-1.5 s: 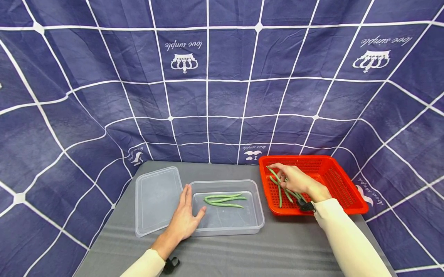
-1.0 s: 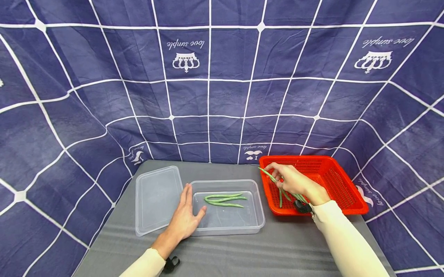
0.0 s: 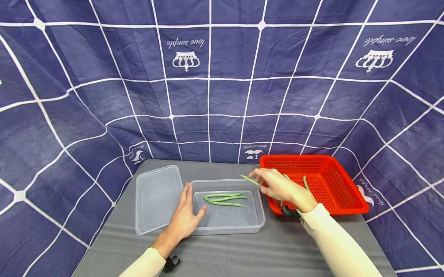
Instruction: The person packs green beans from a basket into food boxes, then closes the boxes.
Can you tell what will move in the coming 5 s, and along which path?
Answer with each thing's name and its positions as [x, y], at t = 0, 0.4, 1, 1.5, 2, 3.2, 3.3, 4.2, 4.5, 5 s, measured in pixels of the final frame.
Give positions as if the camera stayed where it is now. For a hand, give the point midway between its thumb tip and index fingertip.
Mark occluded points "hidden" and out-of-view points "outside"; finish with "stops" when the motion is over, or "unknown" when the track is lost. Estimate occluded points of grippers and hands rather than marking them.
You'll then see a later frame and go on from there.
green bean: [259, 185] [249, 191] [231, 200] [223, 217] stops
green bean: [281, 203] [281, 203] [281, 203] [281, 203] [281, 203] [281, 203] [281, 203] [278, 196] stops
right hand: [254, 184] [244, 191] [224, 202] [217, 209] [228, 197] [276, 179] [277, 181] [277, 193] stops

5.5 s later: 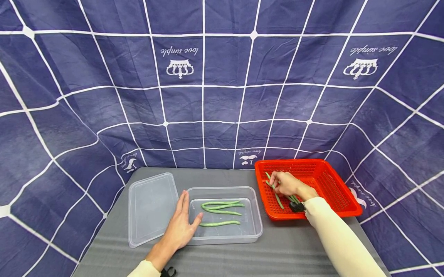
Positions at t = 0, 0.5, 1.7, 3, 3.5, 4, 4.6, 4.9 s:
green bean: [275, 192] [274, 188] [260, 180] [234, 190] [225, 191] [221, 199] stops
right hand: [275, 190] [275, 186] [257, 180] [226, 191] [217, 193] [215, 193] [225, 188] [230, 186]

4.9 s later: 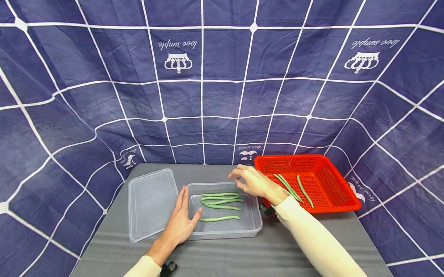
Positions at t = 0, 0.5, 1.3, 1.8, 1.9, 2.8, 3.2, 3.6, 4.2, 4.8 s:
green bean: [290, 188] [290, 188] [290, 188] [290, 188] [290, 188] [288, 190] [289, 190] [289, 188] [283, 184] [278, 183]
right hand: [230, 182] [241, 179] [269, 178] [275, 184] [276, 184] [280, 187] [279, 185] [279, 182] [274, 176] [268, 176]

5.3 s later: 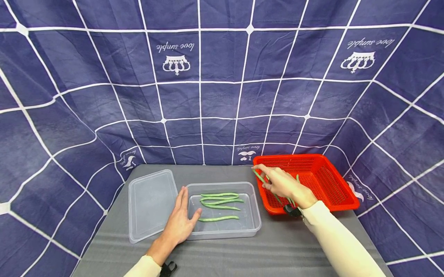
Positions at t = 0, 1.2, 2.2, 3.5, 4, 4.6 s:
green bean: [268, 186] [245, 193] [225, 203] [218, 213] stops
right hand: [256, 179] [235, 193] [218, 206] [218, 202] [235, 190] [269, 174]

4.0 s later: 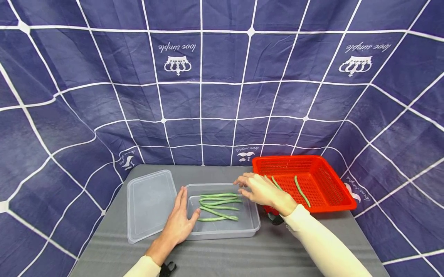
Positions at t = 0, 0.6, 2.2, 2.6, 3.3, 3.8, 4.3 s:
green bean: [301, 192] hidden [299, 192] [298, 191] [293, 187] [291, 184] [285, 183]
right hand: [234, 190] [268, 175] [294, 186] [292, 186] [287, 180] [284, 178] [279, 177]

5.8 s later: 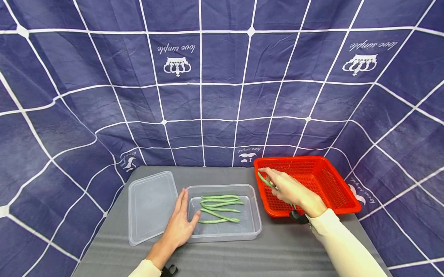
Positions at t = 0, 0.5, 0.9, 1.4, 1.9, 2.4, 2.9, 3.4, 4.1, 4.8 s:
green bean: [271, 186] [262, 191] [251, 198] [236, 207] [226, 218] [223, 234] stops
right hand: [266, 182] [256, 189] [245, 198] [231, 208] [221, 219] [215, 224] [221, 216] [242, 195] [273, 176] [276, 185]

